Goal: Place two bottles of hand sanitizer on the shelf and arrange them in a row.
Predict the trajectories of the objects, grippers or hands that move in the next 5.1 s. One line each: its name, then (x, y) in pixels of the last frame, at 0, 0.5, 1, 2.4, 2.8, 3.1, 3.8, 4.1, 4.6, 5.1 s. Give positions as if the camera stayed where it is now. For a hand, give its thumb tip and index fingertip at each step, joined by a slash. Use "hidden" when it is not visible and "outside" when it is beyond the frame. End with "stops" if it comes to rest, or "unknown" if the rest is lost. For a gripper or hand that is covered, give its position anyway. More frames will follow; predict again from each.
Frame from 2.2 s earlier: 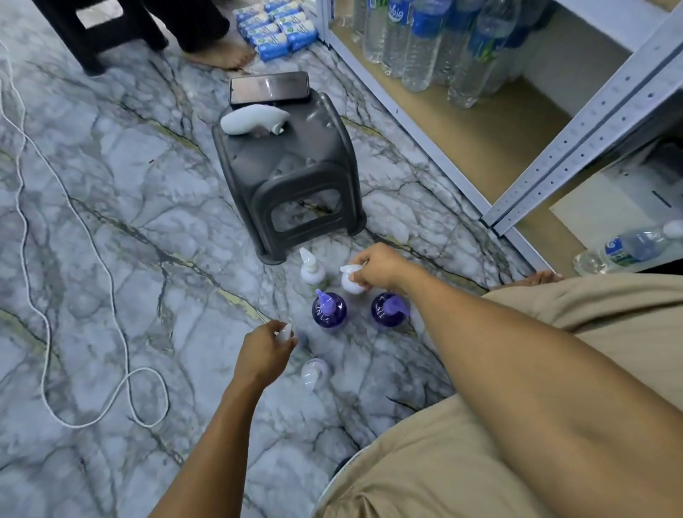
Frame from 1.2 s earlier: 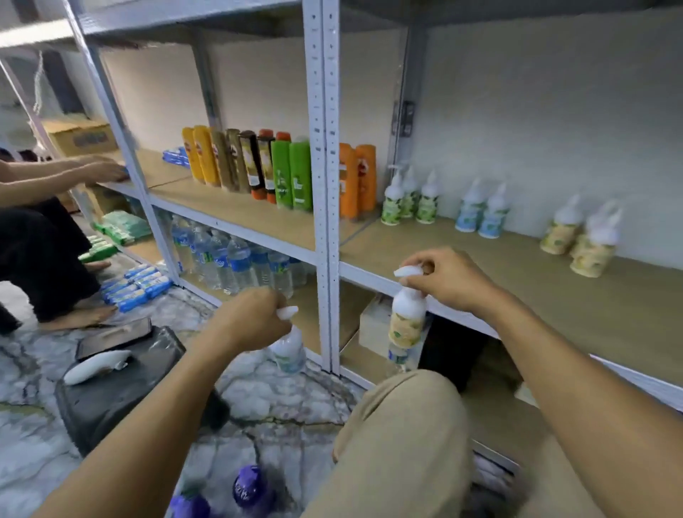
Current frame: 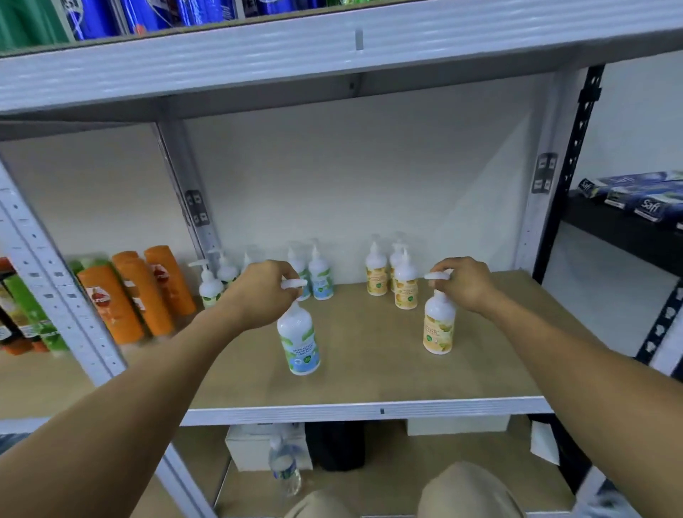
white pump bottle with blue label: (299, 336) (311, 324) (330, 321) (330, 320) (329, 319) (328, 319) (317, 289) stops
left hand: (299, 285)/(296, 287) (309, 271)/(308, 271) (327, 280)/(327, 275) (284, 363)/(267, 345) (279, 357)/(268, 339) (278, 354)/(267, 337) stops
right hand: (431, 283)/(430, 277) (434, 360)/(453, 344) (435, 355)/(452, 341) (320, 353)/(341, 331) (318, 348)/(334, 320) (319, 343)/(331, 322) (311, 311)/(325, 290) stops

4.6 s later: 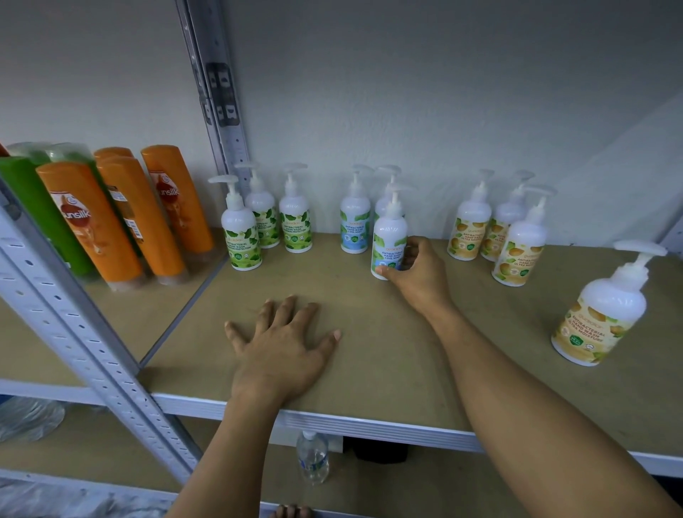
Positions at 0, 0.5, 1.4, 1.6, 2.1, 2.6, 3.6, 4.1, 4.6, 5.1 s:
white pump bottle with orange label: (601, 317) (601, 317) (601, 317) (601, 317) (601, 317) (599, 317) (469, 294) (472, 294) (486, 275) (481, 248)
left hand: (336, 326)/(315, 298) (338, 326)/(315, 298) (337, 327)/(315, 298) (337, 327)/(315, 298) (455, 368)/(435, 332) (474, 366)/(452, 331) (455, 353)/(425, 311) (473, 331)/(458, 286) (499, 300)/(473, 269) (494, 270)/(464, 240)
right hand: (376, 269)/(401, 246) (380, 271)/(402, 246) (379, 273)/(403, 248) (395, 292)/(422, 259) (555, 378)/(561, 367) (579, 354)/(606, 312) (478, 333)/(496, 290) (557, 340)/(560, 314) (557, 339)/(558, 312) (558, 335)/(556, 310)

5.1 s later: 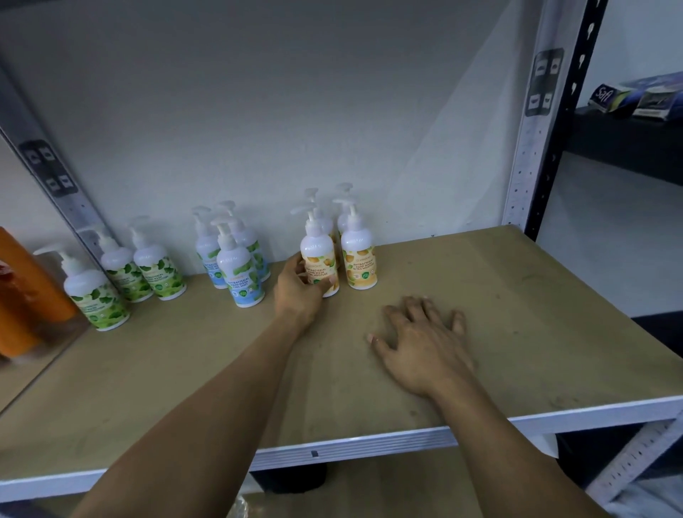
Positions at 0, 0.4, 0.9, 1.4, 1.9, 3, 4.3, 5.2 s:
left hand: (334, 279)/(308, 256) (332, 287)/(311, 263) (341, 283)/(312, 264) (342, 283)/(313, 267) (340, 282)/(311, 264) (341, 291)/(301, 269) outside unknown
right hand: (372, 330)/(386, 305) (371, 329)/(388, 303) (370, 330)/(387, 303) (371, 329)/(387, 304) (370, 328)/(387, 302) (367, 334)/(386, 303) outside unknown

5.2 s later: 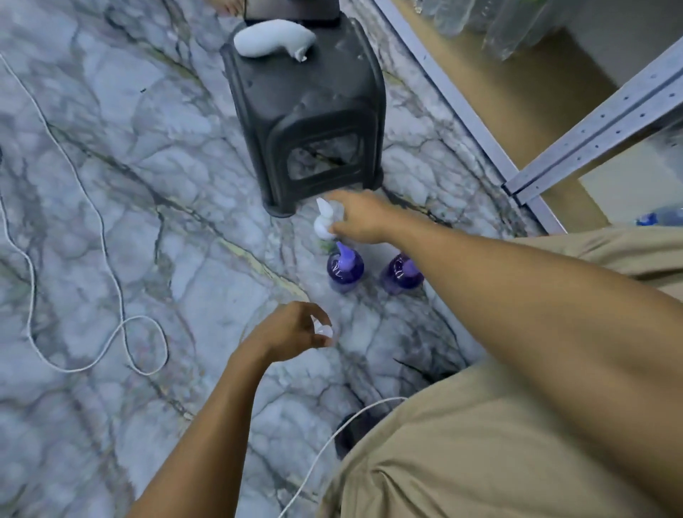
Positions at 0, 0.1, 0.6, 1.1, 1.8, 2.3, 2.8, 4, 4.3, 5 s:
white pump bottle with blue label: (319, 333) (321, 337) (323, 336) (332, 318) (564, 238) outside outside outside outside outside
white pump bottle with green label: (328, 229) (327, 228) (327, 229) (391, 232) outside outside hidden outside outside outside
left hand: (331, 343)/(329, 331) (328, 342)/(329, 333) (330, 338)/(335, 333) (357, 329)/(351, 325) outside unknown
right hand: (332, 230)/(329, 203) (327, 224)/(328, 202) (331, 225)/(331, 224) (393, 218)/(394, 207) outside unknown

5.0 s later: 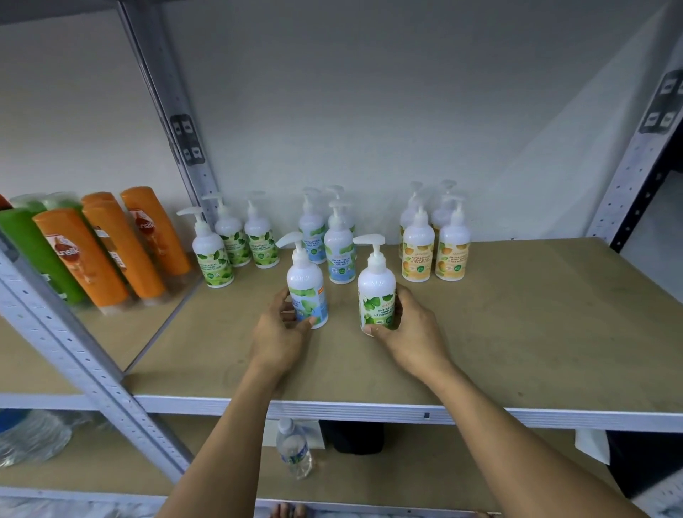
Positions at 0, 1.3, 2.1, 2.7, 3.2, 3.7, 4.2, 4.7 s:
white pump bottle with blue label: (307, 292) (304, 293) (306, 256) stops
white pump bottle with green label: (377, 296) (413, 278) stops
left hand: (313, 318)/(296, 291) (316, 319)/(296, 286) (312, 280)/(297, 256) (321, 273)/(298, 259) (319, 275)/(298, 257) (321, 276)/(299, 258) (323, 276)/(301, 261) (323, 311)/(304, 298)
right hand: (367, 326)/(384, 289) (344, 339)/(352, 308) (344, 339)/(350, 309) (344, 338)/(349, 309) (343, 338)/(348, 309) (343, 338)/(348, 308) (343, 338)/(348, 307) (364, 333)/(365, 305)

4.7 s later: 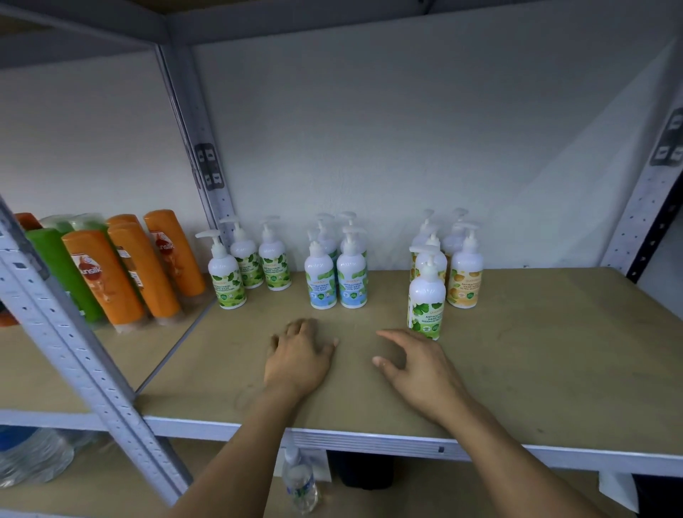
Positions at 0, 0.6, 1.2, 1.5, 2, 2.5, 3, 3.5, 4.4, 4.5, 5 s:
white pump bottle with green label: (426, 304) (427, 301) (314, 332) (284, 338) (283, 336) (269, 315) (266, 281) (264, 279) stops
left hand: (334, 336)/(315, 322) (326, 382)/(320, 357) (295, 337)/(276, 310) (281, 330)/(272, 310) (311, 359)/(273, 325) (291, 330)/(266, 314) (282, 294)/(260, 277) (277, 297)/(263, 290) stops
right hand: (376, 360)/(378, 331) (412, 334)/(434, 306) (305, 367)/(320, 326) (282, 377)/(293, 329) (323, 357)/(336, 328) stops

